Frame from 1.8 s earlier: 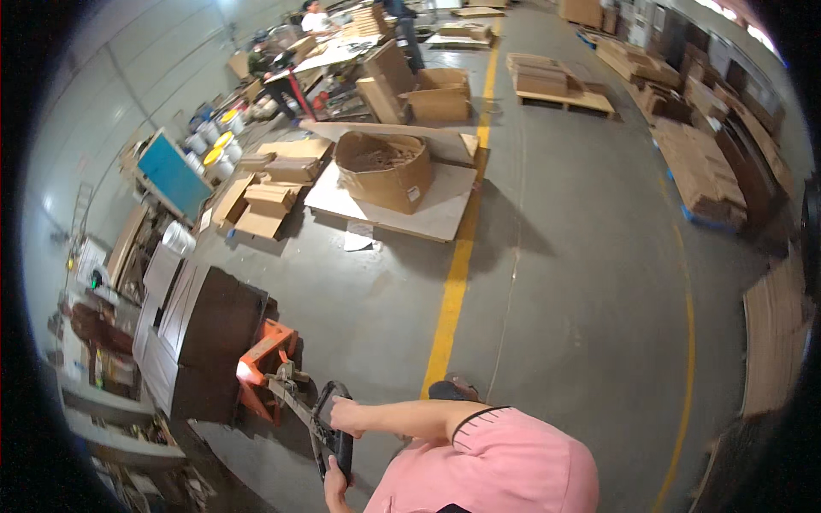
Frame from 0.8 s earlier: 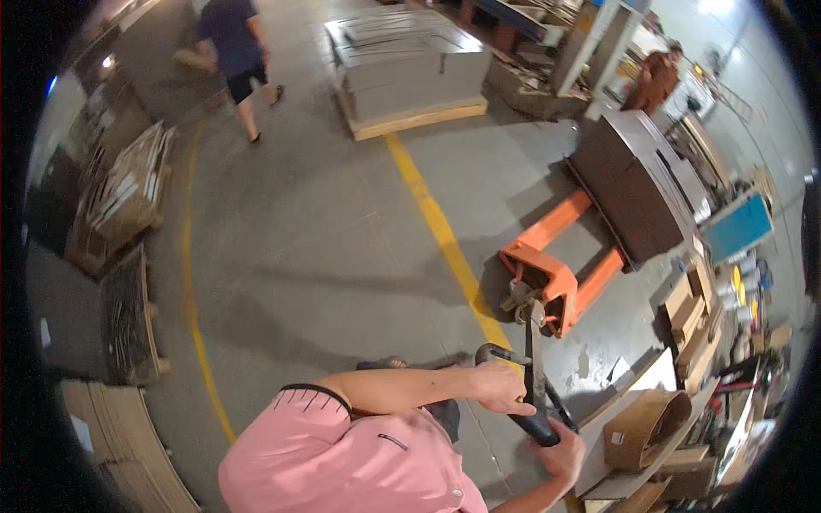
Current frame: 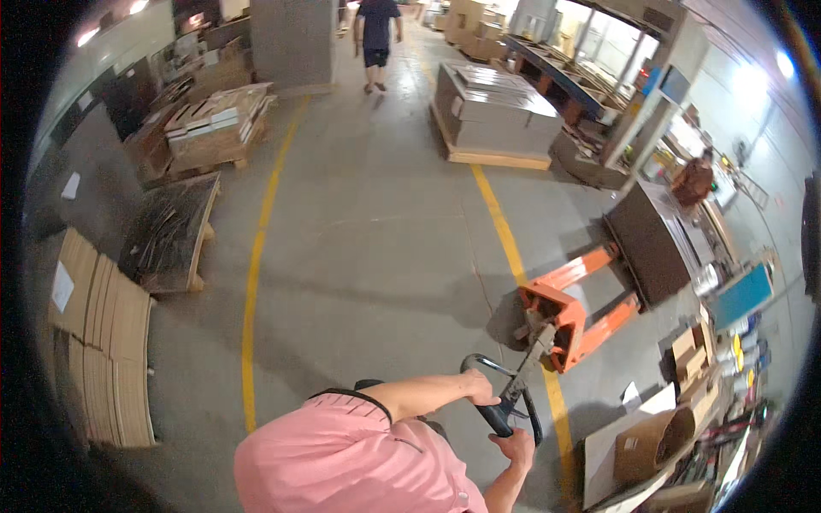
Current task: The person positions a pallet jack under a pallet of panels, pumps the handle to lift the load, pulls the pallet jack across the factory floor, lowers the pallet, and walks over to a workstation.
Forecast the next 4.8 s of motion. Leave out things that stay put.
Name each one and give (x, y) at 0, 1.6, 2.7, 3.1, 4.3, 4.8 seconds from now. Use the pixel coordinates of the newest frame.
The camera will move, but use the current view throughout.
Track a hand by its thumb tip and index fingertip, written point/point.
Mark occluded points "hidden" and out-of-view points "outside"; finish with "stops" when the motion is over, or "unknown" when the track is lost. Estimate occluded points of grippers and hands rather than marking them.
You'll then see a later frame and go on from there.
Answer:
orange pallet jack: (558, 314) hidden hidden hidden (209, 462) (215, 355)
left hand: (501, 399)/(475, 397) outside unknown

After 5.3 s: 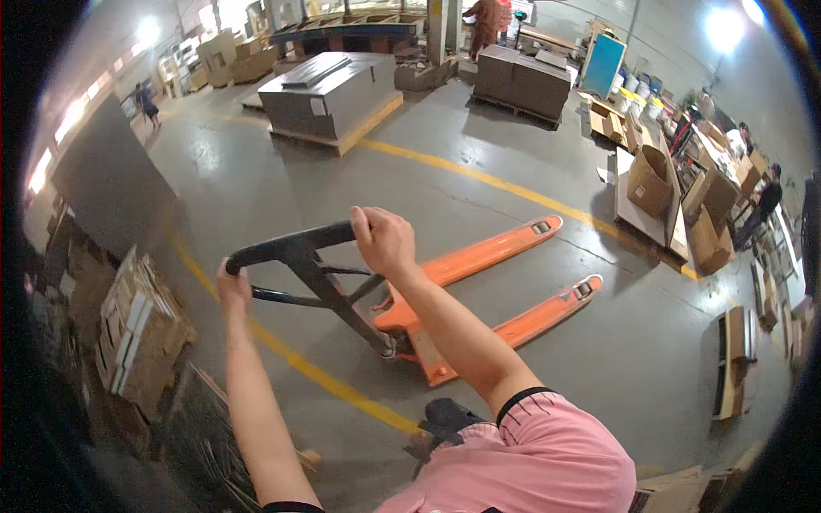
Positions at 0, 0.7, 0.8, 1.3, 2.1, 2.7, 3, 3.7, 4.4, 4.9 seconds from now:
orange pallet jack: (408, 327) (374, 206) (374, 197) (380, 150) (488, 114) (544, 173) (579, 218) (658, 288) (729, 287) (727, 267)
left hand: (240, 266)/(236, 260) (306, 130)/(307, 126) (326, 118)/(327, 117) (383, 98)/(384, 96) (539, 116)/(545, 114) (613, 188)/(615, 191) (643, 230)/(642, 229) (719, 298)/(720, 295) (734, 301)/(736, 295) (730, 254)/(731, 249)
right hand: (357, 212)/(363, 227) (368, 114)/(371, 127) (377, 110)/(380, 123) (425, 99)/(425, 113) (491, 98)/(501, 103) (576, 207)/(574, 227) (648, 310)/(638, 324) (731, 392)/(721, 396) (766, 332)/(761, 335) (759, 261)/(756, 262)

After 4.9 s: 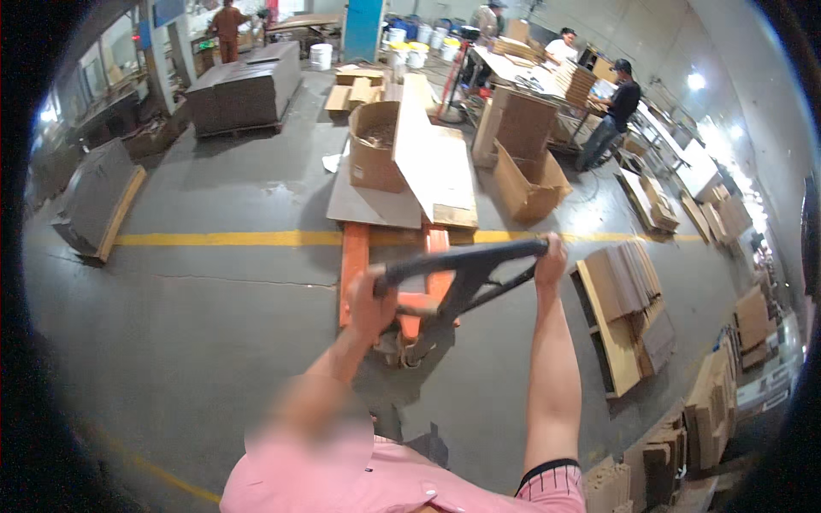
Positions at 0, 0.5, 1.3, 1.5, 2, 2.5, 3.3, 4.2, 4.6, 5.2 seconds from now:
orange pallet jack: (400, 308) (430, 301) (408, 315) (406, 304) (401, 276) (380, 299) (402, 269) (410, 261) (437, 270) (425, 268)
left hand: (394, 282)/(386, 272) (341, 264)/(335, 258) (376, 463)/(372, 455) (390, 477)/(390, 470) (409, 467)/(403, 466) (409, 387)/(410, 382) (412, 451)/(402, 427) (400, 455)/(382, 435) (433, 344)/(416, 323) (416, 386)/(402, 366)
right hand: (547, 237)/(542, 239) (520, 264)/(500, 265) (462, 476)/(462, 448) (451, 480)/(454, 455) (461, 472)/(457, 446) (455, 399)/(458, 378) (469, 439)/(466, 425) (456, 441)/(459, 429) (479, 327)/(484, 319) (460, 370)/(463, 364)

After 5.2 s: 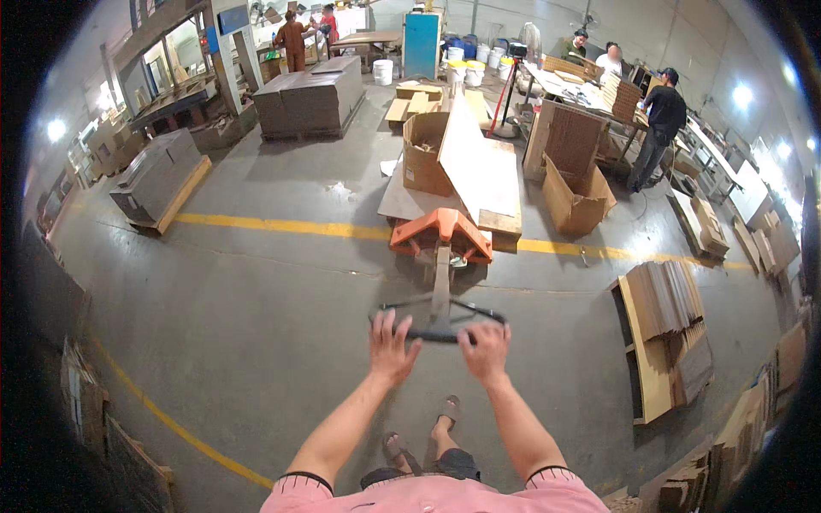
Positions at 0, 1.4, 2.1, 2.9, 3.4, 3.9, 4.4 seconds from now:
orange pallet jack: (443, 233) (444, 235) (442, 237) (443, 235) (448, 245) (454, 253) (454, 261)
pallet with white panels and cardboard box: (455, 173) (455, 173) (455, 173) (461, 175) (472, 181) (482, 173) (494, 165)
left hand: (420, 346)/(409, 321) (419, 359)/(410, 359) (427, 386)/(408, 392) (426, 389)/(412, 396) (428, 393)/(412, 400) (416, 404)/(395, 410) (498, 358)/(472, 358)
right hand: (464, 336)/(470, 333) (455, 357)/(470, 369) (451, 389)/(465, 395) (452, 394)/(470, 401) (460, 392)/(476, 405) (462, 407)/(480, 425) (579, 302)/(579, 318)

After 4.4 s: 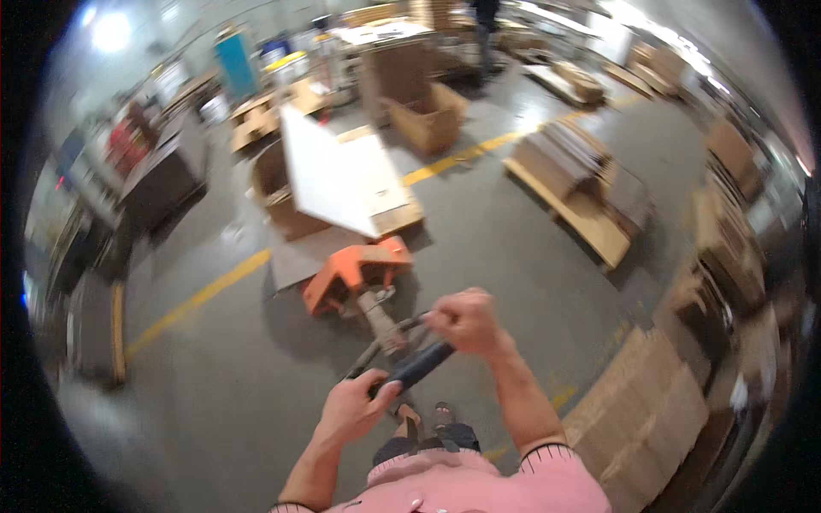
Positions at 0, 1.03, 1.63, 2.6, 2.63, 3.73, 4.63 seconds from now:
orange pallet jack: (355, 273) (379, 296) stops
pallet with white panels and cardboard box: (331, 195) (329, 225) stops
left hand: (397, 386)/(386, 387) (243, 411)/(242, 394) (259, 440)/(266, 446) (167, 268)/(169, 271) (169, 264)/(171, 267) (210, 163)/(211, 167) (231, 56)/(238, 56)
right hand: (432, 317)/(443, 320) (322, 307)/(345, 293) (202, 291)/(208, 289) (255, 274)/(256, 279) (256, 272)/(256, 278) (242, 177)/(240, 183) (272, 131)/(271, 136)

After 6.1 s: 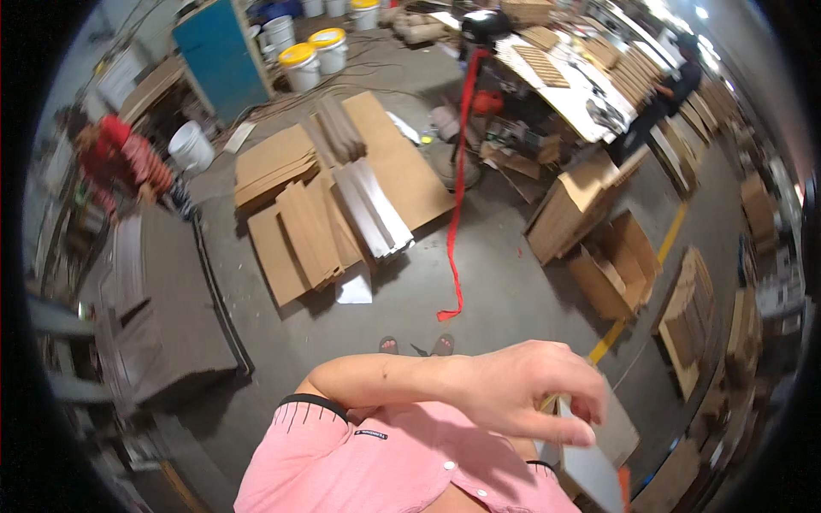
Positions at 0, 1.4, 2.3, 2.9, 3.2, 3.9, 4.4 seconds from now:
left hand: (581, 440)/(591, 417) (386, 343)/(388, 351) (364, 323)/(371, 330) (374, 327)/(378, 333) (364, 338)/(369, 343) (327, 394)/(333, 397) (314, 351)/(319, 355)
right hand: (474, 384)/(472, 385) (498, 326)/(495, 329) (460, 248)/(459, 252) (447, 240)/(449, 245) (432, 236)/(433, 240) (380, 284)/(385, 285) (414, 289)/(420, 290)

